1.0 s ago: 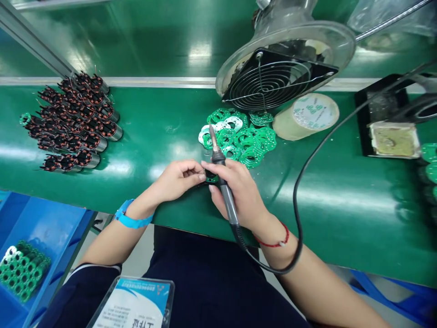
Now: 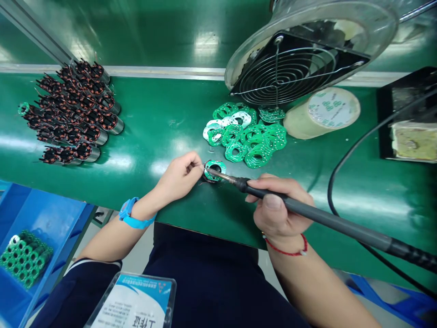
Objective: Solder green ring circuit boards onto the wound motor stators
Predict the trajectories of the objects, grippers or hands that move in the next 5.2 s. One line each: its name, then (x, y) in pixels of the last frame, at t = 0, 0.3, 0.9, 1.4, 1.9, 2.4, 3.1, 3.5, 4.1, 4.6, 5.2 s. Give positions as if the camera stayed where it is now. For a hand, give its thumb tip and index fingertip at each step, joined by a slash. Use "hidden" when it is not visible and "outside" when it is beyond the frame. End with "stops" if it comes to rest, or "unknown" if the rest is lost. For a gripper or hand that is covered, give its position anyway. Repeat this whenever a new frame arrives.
soldering iron: (311, 213) (251, 185) (244, 172) (231, 191) (306, 212) (306, 213) (226, 186) (236, 174) (227, 186) (260, 198) (297, 222)
left hand: (200, 168)/(198, 173) (198, 169)/(197, 174) (200, 168)/(201, 172) (204, 169)/(202, 171) (195, 171)/(196, 173) (194, 172)/(195, 174) (196, 172)/(194, 175) (206, 177)/(204, 178) (203, 170)/(202, 173) (199, 169)/(198, 175) (198, 168)/(197, 174)
right hand: (264, 198)/(244, 186) (230, 181)/(227, 159) (217, 175)/(225, 150) (215, 182)/(206, 166) (262, 191)/(246, 176) (262, 195)/(240, 184) (217, 184)/(204, 163) (214, 177)/(217, 152) (207, 184)/(206, 164) (233, 183)/(238, 161) (246, 199)/(242, 186)

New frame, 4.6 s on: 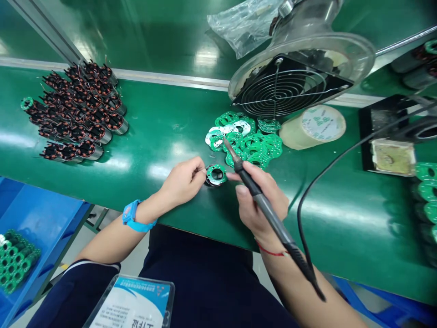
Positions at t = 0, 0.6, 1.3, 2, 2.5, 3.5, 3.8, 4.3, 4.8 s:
soldering iron: (261, 200) (295, 224) (248, 185) (245, 186) (237, 185) (330, 165) (336, 175) (342, 171) (348, 177)
motor stator with green ring board: (216, 176) (218, 175) (219, 175) (216, 174) (223, 179) (238, 177) (228, 89) (289, 4) (180, 55)
left hand: (202, 172)/(201, 177) (200, 171)/(199, 176) (200, 172)/(200, 176) (214, 186)/(214, 165) (215, 184)/(226, 168) (224, 190)/(235, 163) (202, 124)/(196, 105) (246, 66)/(243, 48) (126, 119)/(119, 109)
right hand: (235, 187)/(242, 165) (247, 201)/(244, 189) (224, 182)/(235, 158) (221, 178)/(231, 159) (214, 183)/(227, 160) (306, 158)/(315, 138) (319, 153)/(319, 137) (332, 153)/(332, 135) (329, 162)/(330, 137)

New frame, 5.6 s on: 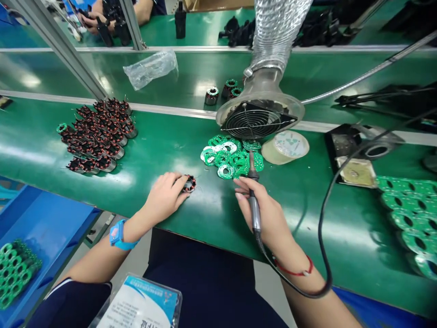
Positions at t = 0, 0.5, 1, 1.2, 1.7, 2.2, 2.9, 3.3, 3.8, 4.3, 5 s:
soldering iron: (254, 200) (250, 196) (234, 180) (232, 184) (236, 198) (271, 222) (273, 224) (273, 225) (268, 228) (255, 242) (256, 229)
copper-wound motor stator: (188, 184) (177, 181) (178, 186) (178, 186) (193, 195) (197, 189) (201, 187) stops
green ring circuit board: hidden (226, 172) (224, 173) (222, 176) (215, 191) stops
left hand: (187, 192)/(187, 180) (180, 193)/(185, 186) (162, 189)/(167, 170) (173, 193)/(182, 174) (195, 206)/(197, 189) (197, 199)/(203, 184) (199, 194)/(207, 181) (198, 193)/(207, 182) stops
right hand: (237, 195)/(237, 180) (235, 191)/(234, 177) (227, 182)/(223, 171) (224, 188)/(219, 176) (221, 193)/(223, 181) (243, 208)/(240, 201) (244, 209)/(240, 206) (244, 210)/(242, 205) (240, 210)/(242, 205) (231, 217)/(232, 218) (235, 215)/(239, 199)

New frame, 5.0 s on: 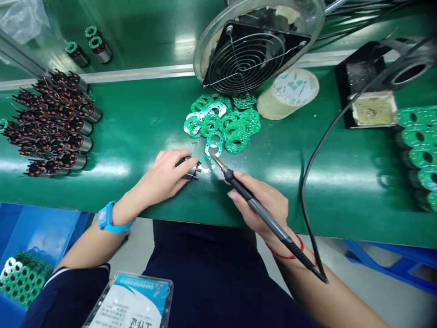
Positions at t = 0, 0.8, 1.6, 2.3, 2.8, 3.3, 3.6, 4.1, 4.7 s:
soldering iron: (255, 204) (233, 170) (238, 174) (217, 153) (227, 165) (234, 166) (233, 161) (218, 153) (216, 167)
copper-wound motor stator: (188, 168) (188, 170) (202, 168) (202, 157) (207, 161) (204, 161) (203, 160) (198, 155) (196, 158)
green ring circuit board: (207, 165) (199, 170) (219, 169) (208, 153) (209, 157) (205, 159) (204, 156) (202, 153) (200, 156)
left hand: (186, 173)/(197, 162) (194, 179)/(193, 161) (203, 178)/(191, 175) (196, 163)/(200, 152) (212, 165)/(210, 154) (208, 165)/(215, 146) (209, 170)/(207, 137) (180, 154)/(181, 158) (191, 153)/(191, 154)
right hand: (230, 191)/(232, 172) (209, 167)/(216, 149) (216, 179)/(218, 157) (207, 162)/(202, 140) (218, 166)/(212, 146) (216, 166)/(221, 145) (214, 166)/(217, 141) (197, 163)/(199, 140) (200, 163)/(195, 147)

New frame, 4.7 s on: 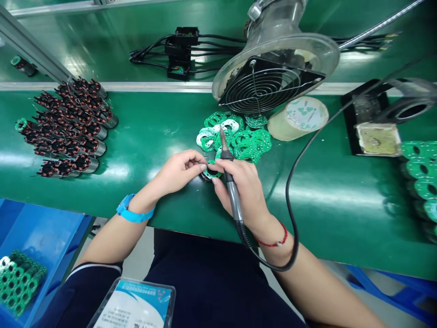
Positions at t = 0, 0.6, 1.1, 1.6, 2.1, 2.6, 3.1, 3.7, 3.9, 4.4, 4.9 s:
soldering iron: (231, 184) (291, 199) (289, 200) (237, 175) (228, 180) (265, 196) (289, 212) (229, 182) (241, 176) (232, 180) (265, 201)
left hand: (205, 167)/(204, 168) (201, 162)/(200, 164) (201, 163)/(200, 165) (200, 178)/(201, 171) (207, 167)/(204, 167) (200, 166)/(201, 166) (199, 165)/(200, 166) (202, 164)/(201, 165) (206, 178)/(203, 177) (205, 171)/(202, 172) (201, 167)/(198, 170)
right hand: (213, 178)/(212, 163) (253, 184)/(244, 171) (251, 182)/(251, 164) (215, 178)/(220, 152) (209, 183)/(207, 161) (233, 181)/(236, 162) (243, 191)/(237, 181) (212, 180)/(212, 155) (215, 179)/(227, 150) (210, 186)/(213, 160) (232, 182)/(230, 165)

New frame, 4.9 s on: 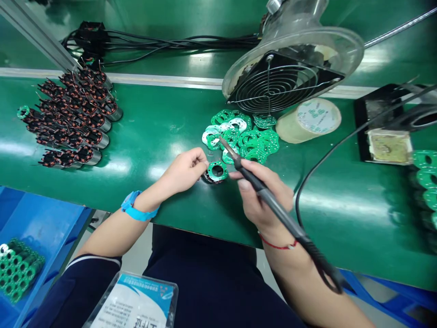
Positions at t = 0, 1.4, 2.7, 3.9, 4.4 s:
soldering iron: (273, 202) (248, 183) (295, 229) (247, 189) (236, 195)
left hand: (206, 164)/(203, 168) (203, 165)/(202, 169) (205, 163)/(200, 167) (207, 169)/(210, 162) (219, 181)/(222, 160)
right hand: (238, 182)/(238, 164) (225, 176)/(235, 152) (248, 202)/(242, 185) (224, 181)/(234, 157) (220, 186)/(228, 168)

